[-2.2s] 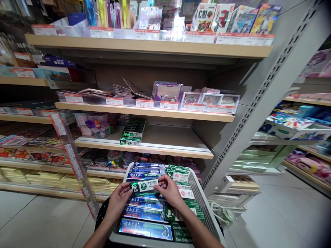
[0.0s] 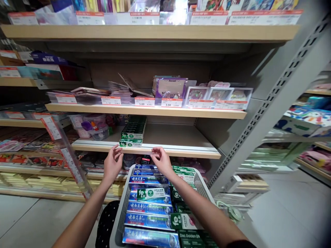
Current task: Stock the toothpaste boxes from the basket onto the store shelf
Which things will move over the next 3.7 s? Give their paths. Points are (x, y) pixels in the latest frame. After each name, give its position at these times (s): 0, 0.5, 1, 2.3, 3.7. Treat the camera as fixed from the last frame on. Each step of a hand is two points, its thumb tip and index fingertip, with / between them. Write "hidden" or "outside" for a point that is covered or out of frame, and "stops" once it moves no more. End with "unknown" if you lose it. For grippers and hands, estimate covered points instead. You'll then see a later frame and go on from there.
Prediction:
green and white toothpaste box: (151, 193) (151, 193) (151, 194) (151, 195) (131, 140)
left hand: (123, 153)/(119, 145) (133, 192)/(130, 182) (140, 196)/(138, 189) (139, 197)/(137, 196) (122, 139)/(119, 137)
right hand: (152, 154)/(153, 149) (165, 183)/(164, 181) (164, 192)/(164, 193) (163, 195)/(164, 196) (140, 141)/(142, 139)

